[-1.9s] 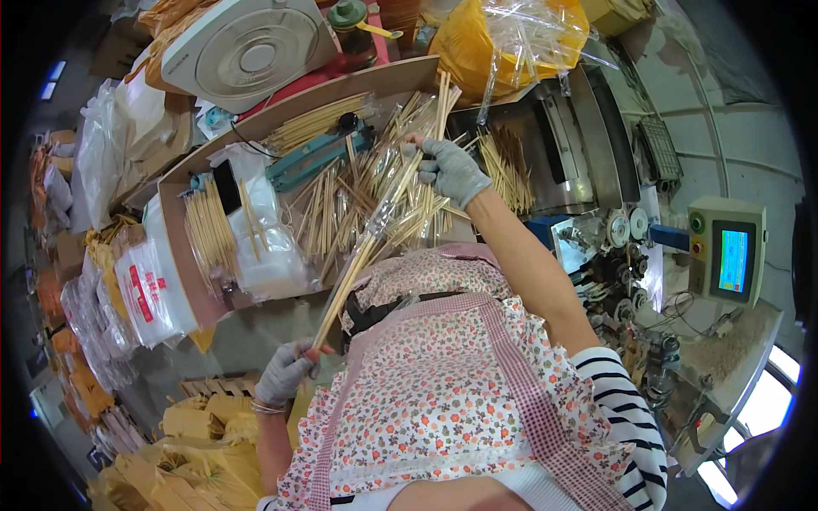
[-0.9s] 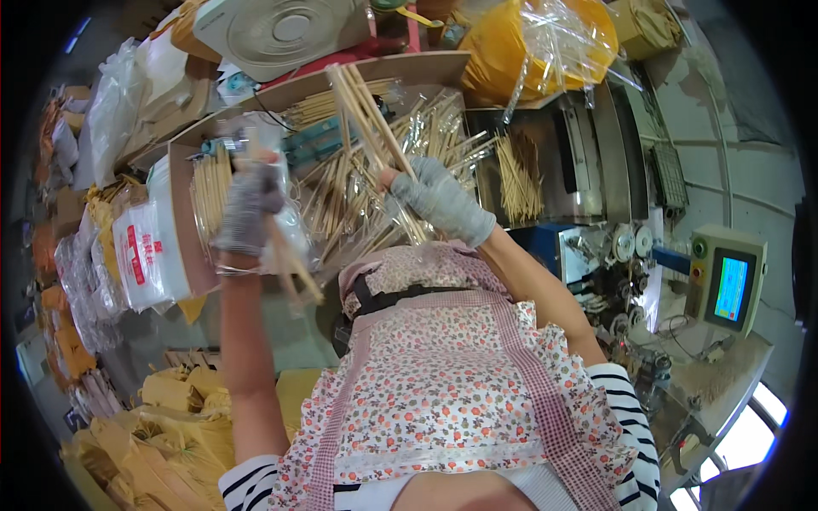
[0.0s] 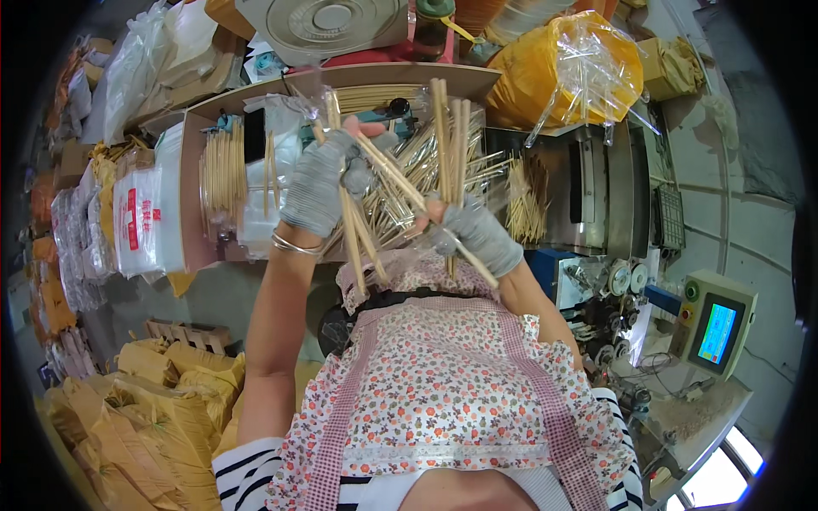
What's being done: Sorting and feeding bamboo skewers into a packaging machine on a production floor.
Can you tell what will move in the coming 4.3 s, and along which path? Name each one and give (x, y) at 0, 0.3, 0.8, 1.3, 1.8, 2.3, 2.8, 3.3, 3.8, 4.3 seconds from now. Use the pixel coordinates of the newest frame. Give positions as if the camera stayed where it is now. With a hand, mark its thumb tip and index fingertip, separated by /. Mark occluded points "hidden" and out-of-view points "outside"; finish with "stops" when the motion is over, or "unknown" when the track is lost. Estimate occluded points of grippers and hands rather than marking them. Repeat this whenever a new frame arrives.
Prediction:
bunch of bare bamboo sticks: (450, 166) (444, 154) (425, 164) (421, 173) (420, 188) (443, 175) (420, 172) (400, 176) (558, 196) (396, 179)
bunch of plastic-wrapped bamboo sticks: (355, 198) (351, 182) (336, 170) (353, 179) (345, 181) (366, 179) (364, 177) (342, 175) (279, 187) (373, 230)
left hand: (355, 121)/(380, 133) (348, 111)/(364, 116) (288, 98)/(290, 99) (351, 110)/(355, 114) (307, 95)/(328, 97) (339, 111)/(355, 117) (361, 112)/(368, 120) (319, 99)/(326, 103) (272, 113)/(281, 112) (393, 252)/(404, 244)
right hand: (434, 203)/(425, 215) (424, 189)/(421, 212) (416, 200)/(413, 213) (400, 197)/(404, 213) (416, 209)/(407, 212) (426, 193)/(431, 214) (423, 199)/(421, 196) (417, 216)/(420, 208) (555, 232)/(546, 225) (380, 176)/(369, 182)

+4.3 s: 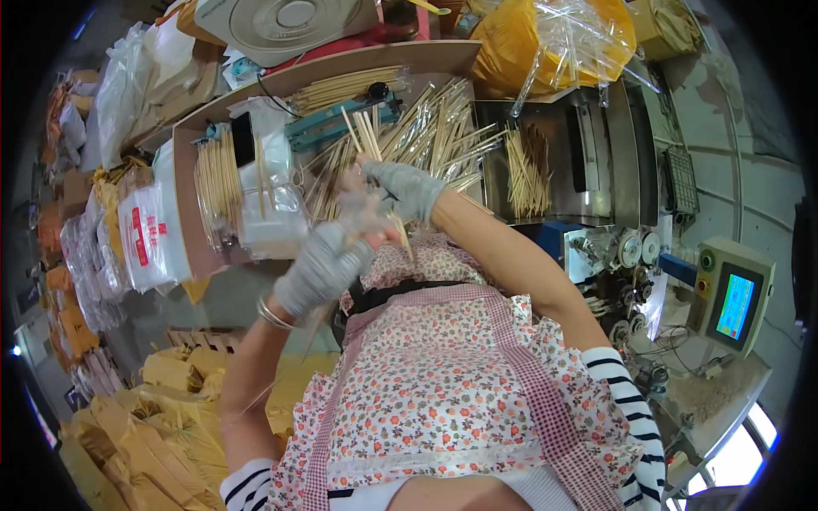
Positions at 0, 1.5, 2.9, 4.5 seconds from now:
bunch of bare bamboo sticks: (377, 166) (426, 112) (524, 92) hidden
bunch of plastic-wrapped bamboo sticks: (351, 224) (376, 210) (355, 154) hidden
left hand: (372, 244)/(386, 234) (388, 233)/(396, 235) (352, 170)/(364, 183) (383, 75)/(381, 69)
right hand: (359, 165)/(350, 173) (400, 124)/(396, 130) (455, 119)/(462, 99) (508, 197)/(514, 189)

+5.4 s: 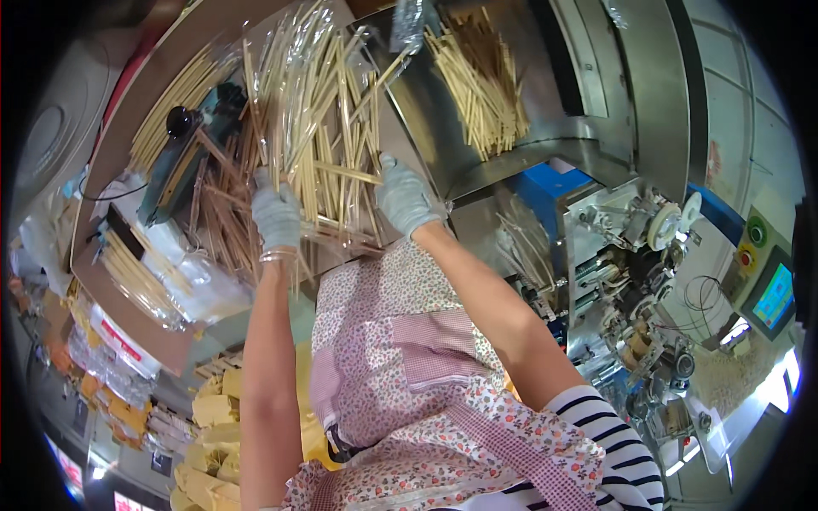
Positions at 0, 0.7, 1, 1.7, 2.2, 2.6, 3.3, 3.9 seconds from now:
plastic-wrapped bamboo sticks: hidden (382, 234) (371, 282) (376, 361) (355, 329) (380, 396) (397, 491) (281, 457)
left hand: (285, 181)/(268, 171) (344, 200)/(347, 208) (304, 184)/(317, 171) (302, 385)/(330, 370) (300, 386)/(325, 376) (308, 399)/(334, 387) (301, 429)/(326, 411) (289, 487)/(310, 481)
right hand: (387, 182)/(390, 162) (400, 256)/(401, 249) (411, 330)/(402, 316) (572, 296)/(561, 269) (337, 387)/(337, 359) (681, 383)/(578, 271) unknown

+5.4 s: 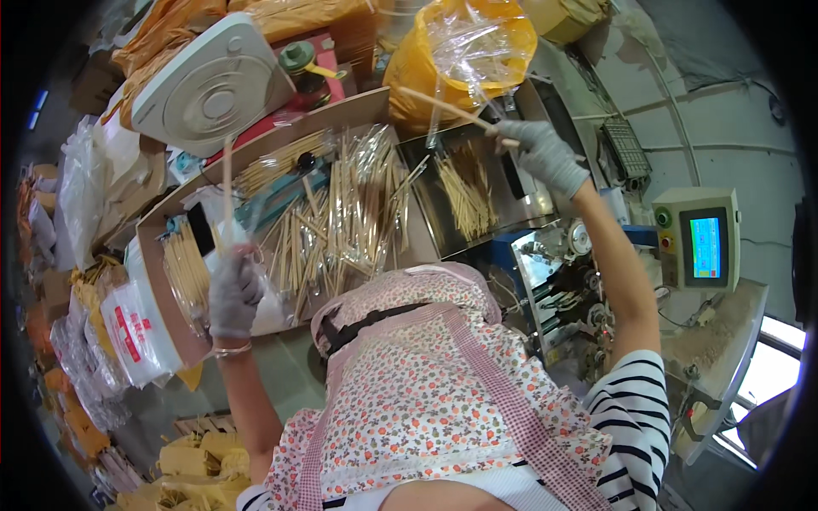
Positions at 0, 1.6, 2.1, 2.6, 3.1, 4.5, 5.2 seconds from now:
few bare bamboo sticks: (458, 115) (473, 209) hidden hidden hidden hidden hidden
crumpled clear plastic wrapper: hidden hidden (378, 238) (368, 187) (474, 32) hidden hidden
pair of bamboo sticks: hidden hidden hidden hidden hidden (336, 214) (345, 261)
pair of bamboo sticks: hidden hidden hidden hidden hidden (317, 232) (325, 275)
clear plastic sleeve: hidden hidden hidden hidden hidden (345, 231) (348, 269)
left hand: (248, 251)/(257, 250) (409, 92)/(395, 87) (332, 251)/(329, 246) (375, 224)/(371, 224) (350, 202)/(331, 196) (299, 154)/(311, 150) (310, 183)/(323, 194)
right hand: (505, 140)/(490, 134) (474, 186)/(477, 188) (402, 236)/(403, 239) (388, 198)/(384, 179) (474, 24)/(485, 11) (367, 262)/(363, 266) (341, 245)/(342, 256)

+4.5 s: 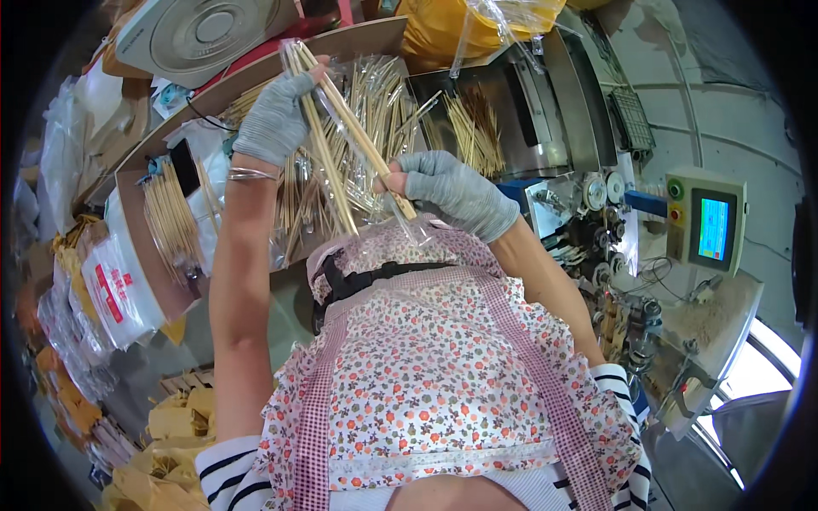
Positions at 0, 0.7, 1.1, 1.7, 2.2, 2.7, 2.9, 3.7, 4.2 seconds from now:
pair of bamboo sticks: (355, 130) (363, 184) (304, 112) (407, 98) (435, 89) (444, 79) (607, 65) (529, 174) (547, 168)
pair of bamboo sticks: (326, 153) (339, 200) (294, 161) (208, 175) (262, 210) (304, 194) (351, 145) (464, 89) (456, 71)
clear plastic sleeve: (364, 151) (366, 194) (290, 110) (266, 141) (284, 167) (321, 216) (378, 156) (537, 35) (482, 41)
left hand: (315, 64)/(327, 62) (331, 90)/(344, 105) (210, 79)/(225, 74) (120, 179)/(121, 172) (240, 100)/(259, 102) (345, 89)/(360, 118) (368, 72)/(378, 94) outside (372, 33)/(380, 34)
right hand: (393, 185)/(384, 192) (360, 165)/(358, 179) (421, 145)/(400, 142) (535, 85)/(521, 88) (554, 75)/(547, 79) (550, 74)/(545, 77) (647, 107)/(639, 102) (513, 121)/(494, 115) (547, 112)/(527, 94)

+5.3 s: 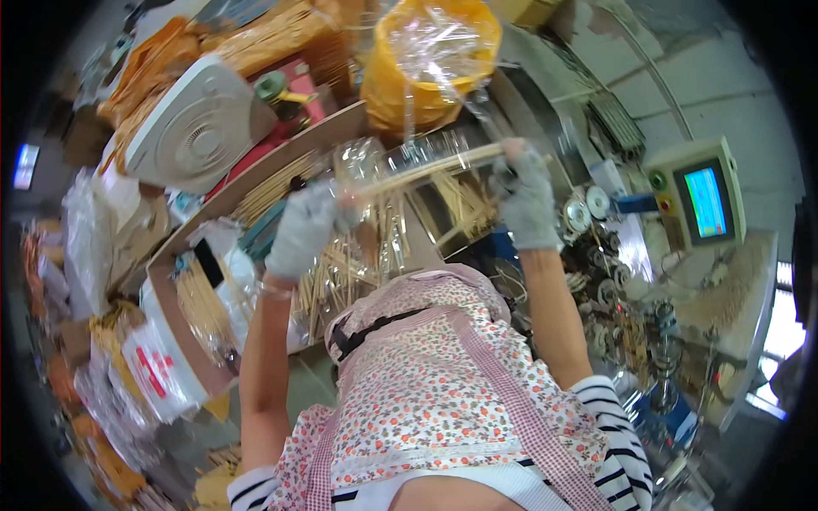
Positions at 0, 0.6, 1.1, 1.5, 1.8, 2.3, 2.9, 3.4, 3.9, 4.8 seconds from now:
pair of bamboo sticks: (524, 172) (525, 147) (535, 182) (531, 183) (489, 217) (493, 209) hidden hidden hidden hidden
pair of bamboo sticks: (422, 172) (401, 172) (540, 98) (546, 114) (465, 175) hidden hidden hidden hidden hidden
clear plastic sleeve: (428, 148) (451, 231) (302, 109) (419, 77) hidden hidden hidden hidden hidden hidden
pair of bamboo sticks: hidden hidden hidden hidden hidden hidden hidden (375, 261) (384, 259) (386, 208)
plastic-wrapped bamboo sticks: hidden hidden hidden hidden hidden hidden hidden (344, 258) (329, 233) (241, 238)
left hand: (344, 192)/(356, 195) (341, 222)/(346, 229) (279, 74)/(288, 80) (398, 19)/(386, 18) (402, 45)/(392, 44) unknown
right hand: (505, 147)/(501, 153) (473, 146)/(462, 124) (538, 128)/(525, 126) (532, 138)/(518, 136) (467, 212)/(468, 216) (472, 178)/(478, 182) (381, 256)/(390, 249) (367, 240)/(371, 242) (426, 273)/(423, 270) (430, 234)/(433, 242)

